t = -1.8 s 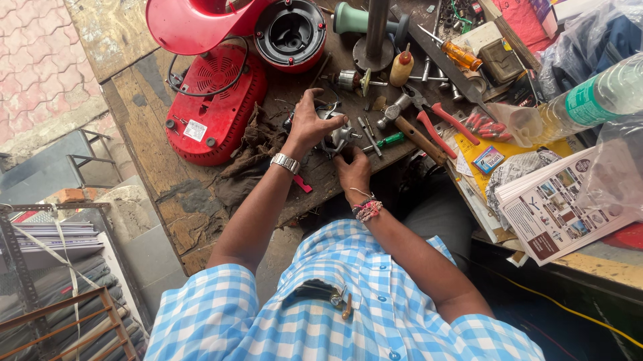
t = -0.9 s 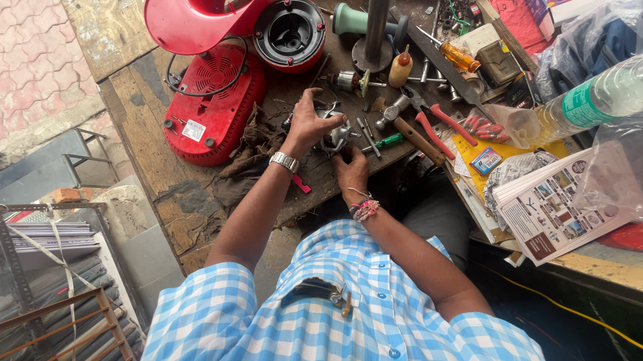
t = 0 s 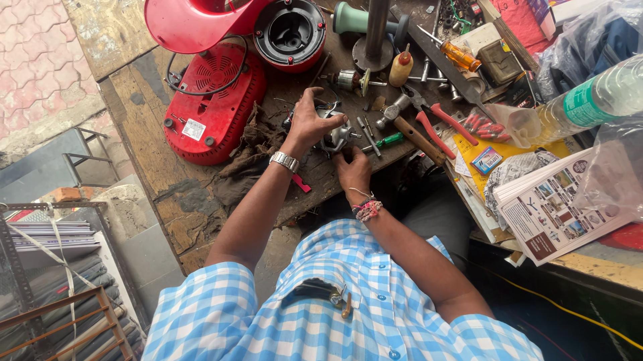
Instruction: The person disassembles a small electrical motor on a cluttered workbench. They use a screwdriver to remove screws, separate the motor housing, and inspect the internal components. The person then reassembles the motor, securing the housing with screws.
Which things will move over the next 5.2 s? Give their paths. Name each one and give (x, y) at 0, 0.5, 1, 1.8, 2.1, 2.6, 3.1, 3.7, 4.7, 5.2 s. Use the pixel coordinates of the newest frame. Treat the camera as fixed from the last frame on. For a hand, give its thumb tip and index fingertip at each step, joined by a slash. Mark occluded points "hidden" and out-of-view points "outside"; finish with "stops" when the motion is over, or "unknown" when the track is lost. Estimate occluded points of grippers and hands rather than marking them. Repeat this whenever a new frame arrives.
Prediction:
silver metal motor end bracket: (338, 137) (337, 137) (337, 136) (337, 139) (336, 139) (333, 137) (334, 133) (336, 131) (321, 128) (325, 127)
left hand: (344, 121)/(320, 90) (343, 121)/(319, 90) (344, 121)/(320, 90) (343, 122)/(319, 91) (343, 123)/(318, 91) (341, 122)/(317, 91) (340, 122)/(326, 92) (322, 156)/(331, 103) (339, 156)/(298, 103) (342, 155)/(302, 103)
right hand: (334, 152)/(339, 152) (334, 152)/(338, 152) (334, 152)/(338, 151) (333, 154)/(335, 153) (338, 154)/(339, 152) (384, 143)/(383, 148) (364, 139)/(369, 128) (339, 143)/(347, 125) (323, 126)/(331, 107) (337, 155)/(329, 106)

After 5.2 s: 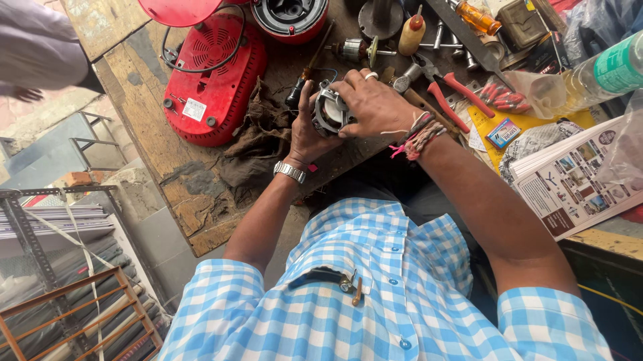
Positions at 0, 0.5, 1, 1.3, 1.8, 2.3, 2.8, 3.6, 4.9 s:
red-handled pliers: (448, 89) (448, 89) (448, 89) (448, 89) (448, 89) (443, 83) (449, 79) (382, 172) (379, 139)
right hand: (345, 137)/(335, 83) (340, 136)/(338, 91) (330, 101)/(335, 87) (329, 103)/(333, 87) (328, 104)/(335, 85) (446, 115)/(459, 90) (451, 99)/(464, 74) (395, 185)/(372, 172) (375, 162)/(379, 130)

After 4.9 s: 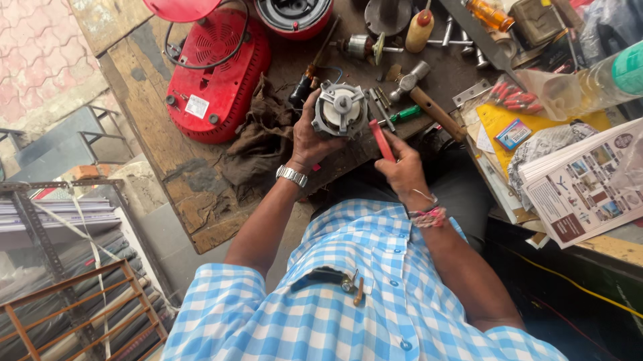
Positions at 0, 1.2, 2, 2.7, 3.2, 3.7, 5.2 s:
small electric motor with white fan disc: (339, 110) (347, 105) (354, 103) (359, 108) (343, 109) stops
silver metal motor end bracket: (342, 107) (353, 100) (371, 111) (372, 115) (349, 123) stops
red-handled pliers: (381, 138) (404, 171) (423, 176) (433, 177) (431, 169) (381, 84) (432, 69)
left hand: (346, 137)/(318, 86) (360, 129)/(327, 79) (370, 101)/(307, 100) (369, 103)/(304, 94) (348, 124)/(324, 55) (343, 126)/(329, 57) (341, 118)/(321, 52)
right hand: (376, 161)/(381, 129) (400, 205)/(413, 172) (412, 206)/(431, 179) (419, 206)/(437, 181) (420, 199)/(439, 170) (397, 105)/(386, 74) (442, 98)/(443, 60)

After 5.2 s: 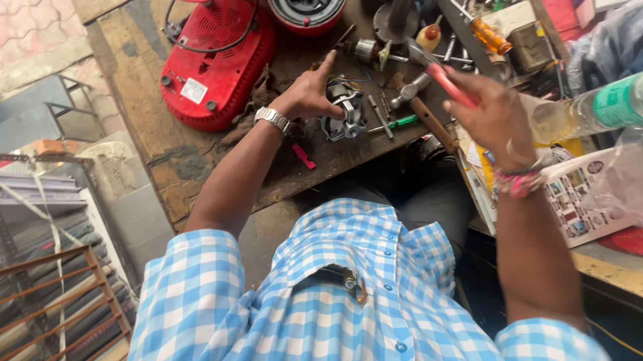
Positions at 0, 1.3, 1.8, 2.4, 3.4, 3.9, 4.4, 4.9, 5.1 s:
small electric motor with white fan disc: (341, 107) (346, 97) (347, 110) (347, 111) (350, 117) (348, 117) (344, 118) (351, 118) (352, 116)
silver metal motor end bracket: (346, 120) (357, 98) (349, 106) (349, 107) (352, 113) (349, 113) (346, 113) (355, 113) (358, 111)
red-handled pliers: (438, 74) (472, 100) stops
left hand: (339, 114)/(328, 45) (340, 129)/(340, 70) (360, 141)/(343, 89) (360, 137)/(344, 91) (362, 141)/(341, 96) stops
right hand: (444, 104)/(450, 68) (361, 99)/(367, 80) (352, 108)/(357, 89) (358, 110)/(361, 92) (356, 123)/(357, 105) (355, 117)/(357, 98) (348, 110)/(365, 94) (356, 108)/(365, 97) (363, 122)/(367, 95)

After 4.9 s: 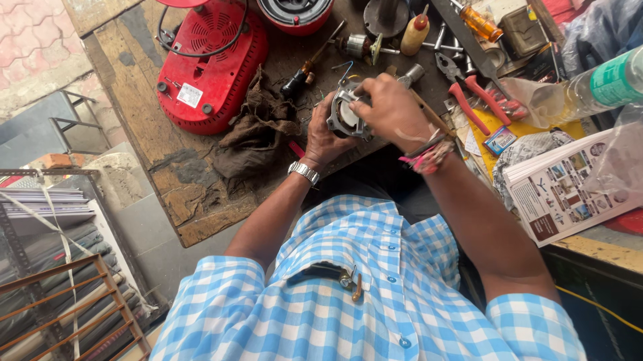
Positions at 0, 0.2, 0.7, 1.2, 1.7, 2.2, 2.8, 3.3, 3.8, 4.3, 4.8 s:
silver metal motor end bracket: (351, 108) (353, 106) (352, 107) (352, 108) (353, 108) (348, 109) (349, 109) (349, 109) (351, 106) (347, 107) (347, 72)
right hand: (351, 104)/(360, 92) (359, 118)/(361, 90) (355, 117)/(359, 94) (346, 131)/(360, 72) (348, 130)/(356, 78) (347, 132)/(349, 80) (351, 114)/(357, 94) (353, 115)/(357, 96) (357, 112)/(353, 87) (355, 113)/(347, 93) (359, 84)/(355, 67)

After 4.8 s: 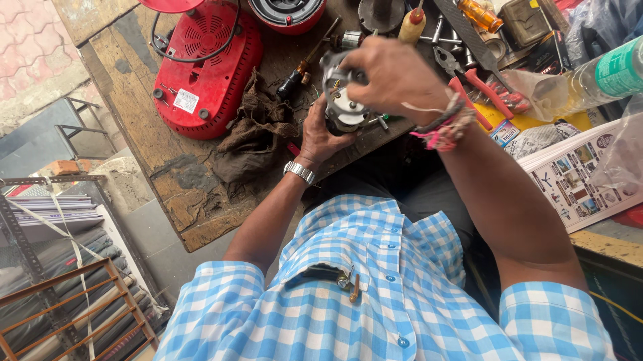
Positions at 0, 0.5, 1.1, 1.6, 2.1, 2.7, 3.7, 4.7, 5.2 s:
silver metal motor end bracket: (342, 72) (420, 72) stops
right hand: (353, 85)/(349, 67) (442, 63)/(448, 48) (510, 33)/outside (553, 12)/(563, 3) (540, 19)/(522, 11) (527, 24)/(521, 17) (536, 12)/(534, 6) (375, 100)/(374, 86) (358, 112)/(358, 97)

